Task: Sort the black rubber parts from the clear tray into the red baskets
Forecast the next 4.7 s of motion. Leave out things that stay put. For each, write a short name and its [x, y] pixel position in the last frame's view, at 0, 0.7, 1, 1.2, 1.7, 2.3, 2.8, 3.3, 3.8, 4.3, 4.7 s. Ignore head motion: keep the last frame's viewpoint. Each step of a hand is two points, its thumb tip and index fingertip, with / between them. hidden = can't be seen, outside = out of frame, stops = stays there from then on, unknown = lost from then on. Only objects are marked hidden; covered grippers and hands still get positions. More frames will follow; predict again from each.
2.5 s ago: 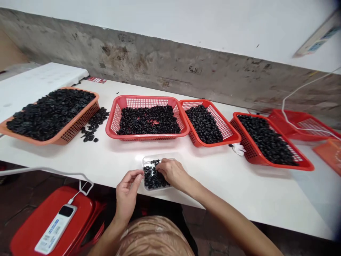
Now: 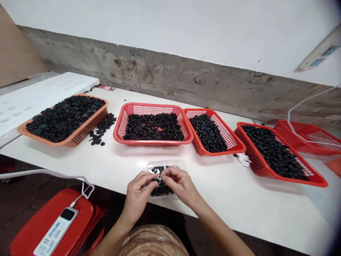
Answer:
small black rubber part: [159, 180] [156, 182] [154, 183] [157, 185] [160, 188] [161, 184] [161, 184] [161, 187] [163, 189] [162, 188] [160, 189]
left hand: [157, 182]/[159, 177] [153, 182]/[155, 177] [152, 182]/[153, 180] [156, 184]/[157, 184] [160, 188]/[160, 186] [160, 184]/[161, 183] [160, 186]/[158, 175] [161, 188]/[158, 176] [163, 188]/[166, 186] [162, 190]/[166, 190] [161, 189]/[166, 187]
right hand: [161, 176]/[161, 180] [164, 180]/[158, 170] [172, 165]/[170, 167] [170, 167]/[170, 170] [169, 171]/[169, 168] [164, 185]/[158, 182] [166, 181]/[161, 181] [162, 192]/[158, 182] [164, 193]/[159, 183] [166, 193]/[159, 184] [156, 192]/[153, 180]

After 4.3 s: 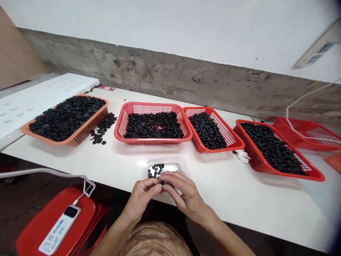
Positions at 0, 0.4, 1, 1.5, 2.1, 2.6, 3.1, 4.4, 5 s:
small black rubber part: [163, 183] [161, 184] [161, 186] [168, 189] [165, 187] [165, 186] [165, 184] [174, 191] [171, 186]
left hand: [163, 185]/[166, 185] [162, 184]/[167, 182] [164, 188]/[168, 189] [166, 189]/[171, 190] [167, 188]/[170, 192] [164, 185]/[169, 183] [165, 184]/[168, 187] [174, 191]/[179, 191] [173, 187]/[175, 189]
right hand: [166, 187]/[160, 179] [157, 187]/[154, 175] [159, 190]/[157, 184] [164, 192]/[162, 186] [161, 191]/[160, 179] [168, 185]/[160, 182] [165, 189]/[160, 176] [171, 193]/[167, 184] [171, 190]/[168, 179]

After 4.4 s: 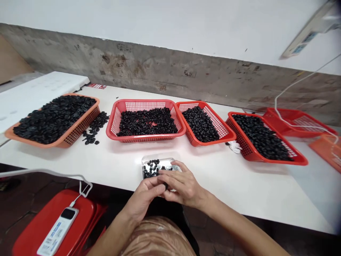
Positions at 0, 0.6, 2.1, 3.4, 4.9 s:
left hand: [166, 185]/[172, 185] [165, 181]/[168, 183] [141, 173]/[143, 171] [142, 173]/[142, 171] [144, 174]/[146, 171]
right hand: [164, 188]/[158, 179] [164, 185]/[160, 174] [146, 170]/[150, 171] [155, 166]/[154, 169] [169, 162]/[167, 162]

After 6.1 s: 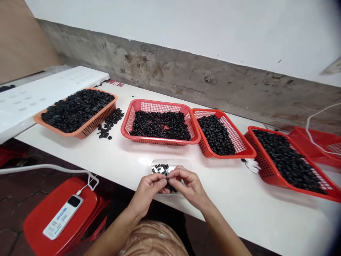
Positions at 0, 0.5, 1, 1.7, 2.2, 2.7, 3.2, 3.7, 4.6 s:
small black rubber part: [167, 179] [168, 181] [167, 183] [165, 185] [169, 186] [168, 188] [169, 187] [171, 192] [168, 191]
left hand: [168, 179]/[170, 180] [166, 183]/[167, 179] [166, 185]/[164, 172] [165, 184]/[162, 171] [167, 185]/[170, 187] [168, 188]/[171, 187] [169, 187]/[172, 183] [171, 191]/[176, 190] [168, 191]/[170, 198]
right hand: [169, 179]/[167, 179] [172, 176]/[168, 177] [170, 178]/[166, 179] [165, 190]/[161, 177] [167, 189]/[165, 179] [167, 191]/[166, 178] [167, 190]/[167, 177] [168, 196]/[167, 184] [173, 191]/[164, 187]

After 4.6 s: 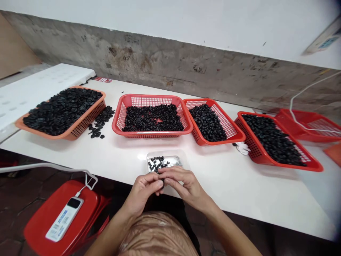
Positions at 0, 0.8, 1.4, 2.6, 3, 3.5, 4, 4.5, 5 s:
small black rubber part: [163, 181] [162, 179] [162, 179] [159, 173] [161, 170] [157, 168] [159, 169] [161, 171] [162, 171]
left hand: [163, 181]/[165, 187] [161, 179]/[166, 181] [163, 181]/[167, 183] [159, 174]/[163, 172] [160, 171]/[162, 171] [155, 172]/[159, 166] [160, 172]/[164, 168] stops
right hand: [167, 181]/[159, 177] [161, 182]/[157, 172] [160, 186]/[156, 177] [163, 171]/[156, 170] [166, 164]/[161, 165] [160, 164]/[164, 176] [162, 165]/[165, 178] [165, 169]/[159, 169] [166, 169]/[160, 170]

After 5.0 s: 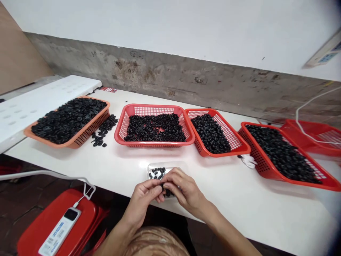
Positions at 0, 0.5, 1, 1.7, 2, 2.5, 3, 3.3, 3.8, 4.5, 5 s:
small black rubber part: [163, 186] [160, 184] [163, 188] [158, 185] [159, 189] [164, 190] [167, 193] [169, 198] [168, 196] [165, 192] [168, 193]
left hand: [163, 186]/[166, 183] [160, 185]/[163, 184] [164, 188]/[167, 187] [159, 184]/[162, 182] [160, 187]/[164, 185] [164, 191]/[167, 191] [167, 193]/[171, 194] [170, 196]/[176, 195] [169, 192]/[174, 194] [166, 191]/[168, 196] [168, 193]/[173, 195]
right hand: [167, 184]/[161, 185] [165, 187]/[157, 180] [168, 186]/[161, 186] [157, 189]/[155, 178] [159, 191]/[158, 182] [161, 196]/[161, 188] [162, 201]/[164, 191] [166, 204]/[164, 190] [164, 201]/[163, 188] [165, 193]/[161, 186] [168, 196]/[163, 187]

